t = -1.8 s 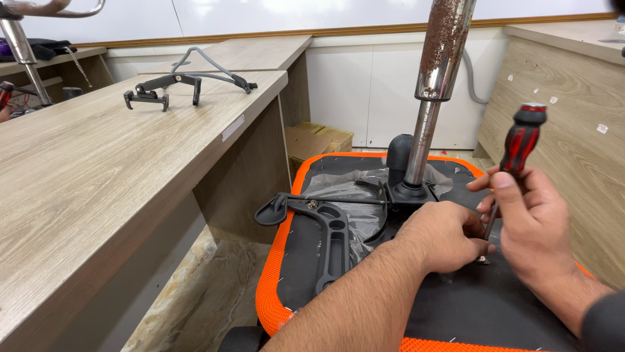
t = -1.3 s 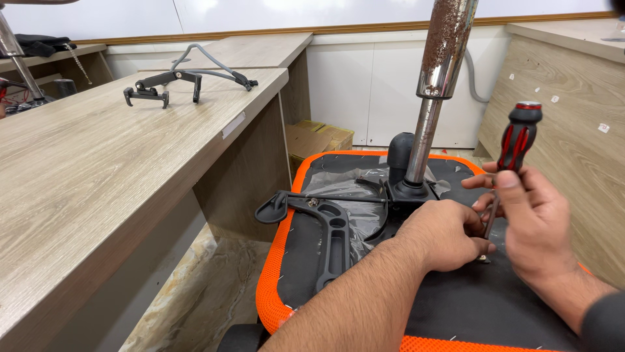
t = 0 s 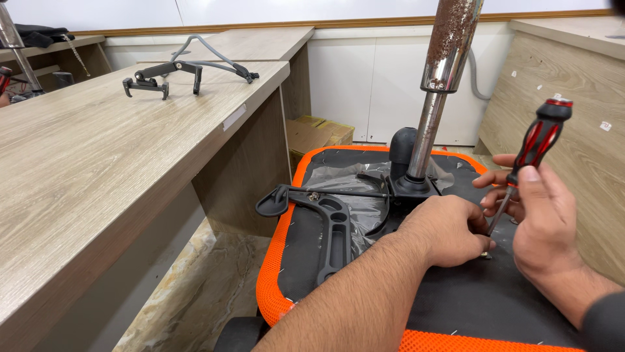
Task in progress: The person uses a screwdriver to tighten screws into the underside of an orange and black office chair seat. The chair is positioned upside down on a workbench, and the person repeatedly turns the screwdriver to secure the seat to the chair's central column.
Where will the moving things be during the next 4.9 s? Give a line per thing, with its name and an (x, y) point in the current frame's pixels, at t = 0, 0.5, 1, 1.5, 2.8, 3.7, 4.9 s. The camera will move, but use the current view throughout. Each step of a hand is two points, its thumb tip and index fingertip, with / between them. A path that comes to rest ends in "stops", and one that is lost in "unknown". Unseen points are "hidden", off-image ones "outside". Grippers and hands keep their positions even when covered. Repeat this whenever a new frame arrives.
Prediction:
red and black screwdriver: (526, 162) (530, 163) (513, 160) (535, 165) (525, 161) (531, 165) (531, 166)
right hand: (526, 172)/(501, 165) (506, 169)/(502, 172) (517, 167)/(499, 167) (541, 169)/(513, 161) (515, 167)/(519, 159) (552, 163)/(517, 157) (555, 159)/(514, 156)

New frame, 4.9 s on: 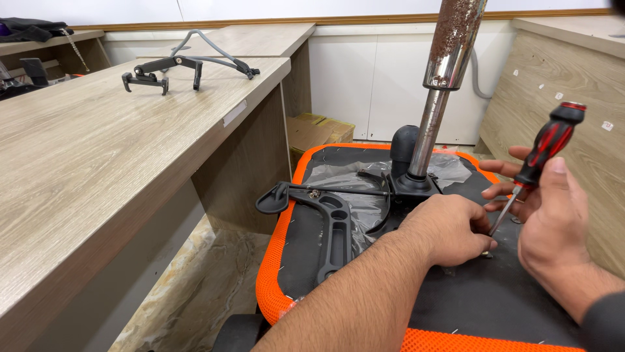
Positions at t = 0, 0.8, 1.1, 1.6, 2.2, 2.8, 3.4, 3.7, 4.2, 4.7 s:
red and black screwdriver: (534, 164) (540, 161) (546, 162) (518, 154) (510, 163) (512, 163) (521, 166) (519, 165) (521, 166) (531, 166)
right hand: (559, 157)/(517, 154) (526, 159)/(526, 158) (526, 156)/(532, 155) (502, 145)/(516, 138) (527, 104)/(501, 110) (555, 91)/(516, 107) (543, 95)/(529, 105) (530, 102)/(540, 99) (529, 98)/(536, 98) (589, 95)/(536, 99)

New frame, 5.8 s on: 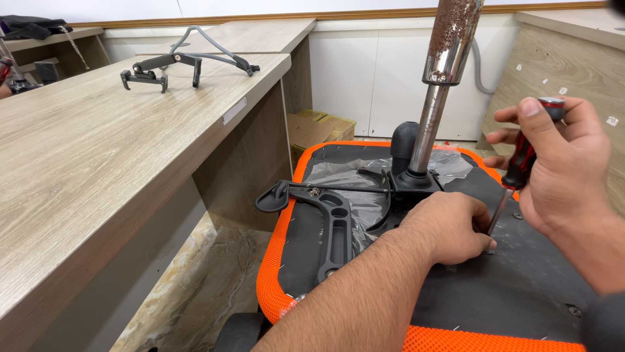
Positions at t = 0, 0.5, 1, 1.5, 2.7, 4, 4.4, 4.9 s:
red and black screwdriver: (520, 164) (527, 167) (522, 165) (506, 153) (514, 159) (519, 160) (514, 157) (503, 158)
left hand: (493, 251)/(483, 233) (491, 250)/(482, 234) (489, 252)/(482, 234) (489, 252)/(479, 234) (493, 240)/(484, 232) (496, 234)/(489, 225) (497, 234)/(489, 226) (492, 240)/(480, 225)
right hand: (534, 104)/(534, 107) (545, 96)/(535, 108) (527, 105)/(532, 110) (497, 160)/(495, 160) (521, 162)/(502, 153) (501, 164)/(507, 160) (507, 162)/(511, 156) (500, 165)/(501, 161)

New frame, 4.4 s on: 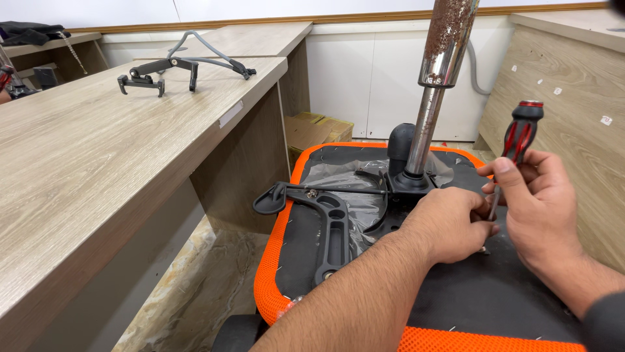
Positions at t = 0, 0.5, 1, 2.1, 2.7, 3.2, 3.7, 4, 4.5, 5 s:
left hand: (496, 232)/(487, 224) (491, 239)/(478, 224) (484, 244)/(482, 224) (476, 245)/(482, 231) (474, 247)/(480, 233) (494, 255)/(480, 230) (482, 253)/(481, 228) stops
right hand: (505, 161)/(509, 155) (498, 164)/(498, 160) (522, 161)/(498, 161) (521, 116)/(504, 121) (512, 102)/(512, 102) (523, 93)/(509, 105) (561, 96)/(538, 104) (527, 100)/(531, 104) (546, 102)/(527, 104) (532, 111)/(510, 111)

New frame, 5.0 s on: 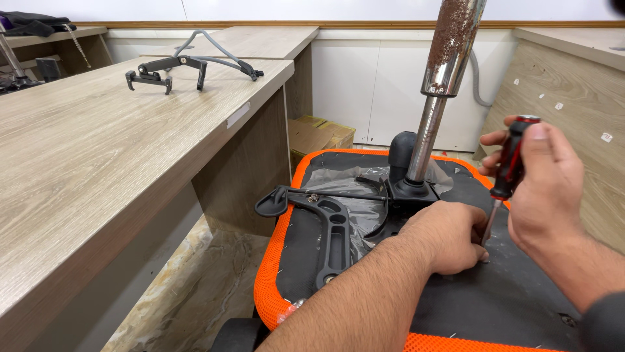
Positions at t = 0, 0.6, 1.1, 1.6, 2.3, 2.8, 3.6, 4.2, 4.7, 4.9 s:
red and black screwdriver: (508, 174) (502, 175) (494, 173) (508, 175) stops
right hand: (535, 126)/(514, 125) (511, 132)/(506, 133) (505, 123)/(488, 127) (512, 125)/(516, 124) (541, 107)/(503, 123) (500, 104)/(510, 136) (502, 113)/(507, 137) (502, 106)/(502, 136) (484, 109)/(503, 134) (491, 109)/(511, 140)

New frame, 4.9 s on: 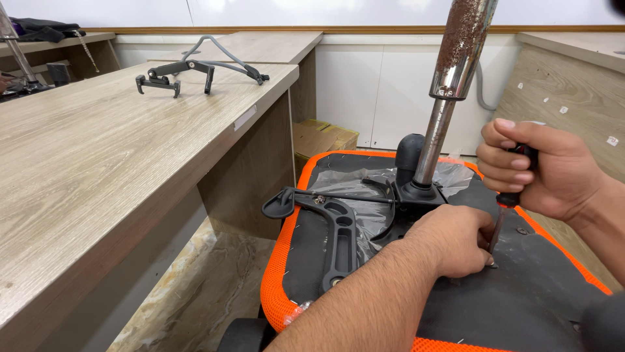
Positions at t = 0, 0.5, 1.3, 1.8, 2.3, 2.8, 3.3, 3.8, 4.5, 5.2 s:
right hand: (499, 115)/(520, 146) (490, 124)/(513, 142) (495, 111)/(516, 139) (495, 120)/(509, 140) (507, 113)/(528, 141) (502, 121)/(533, 154) (510, 119)/(534, 148) (514, 123)/(529, 138) (559, 110)/(528, 133) (574, 112)/(525, 134)

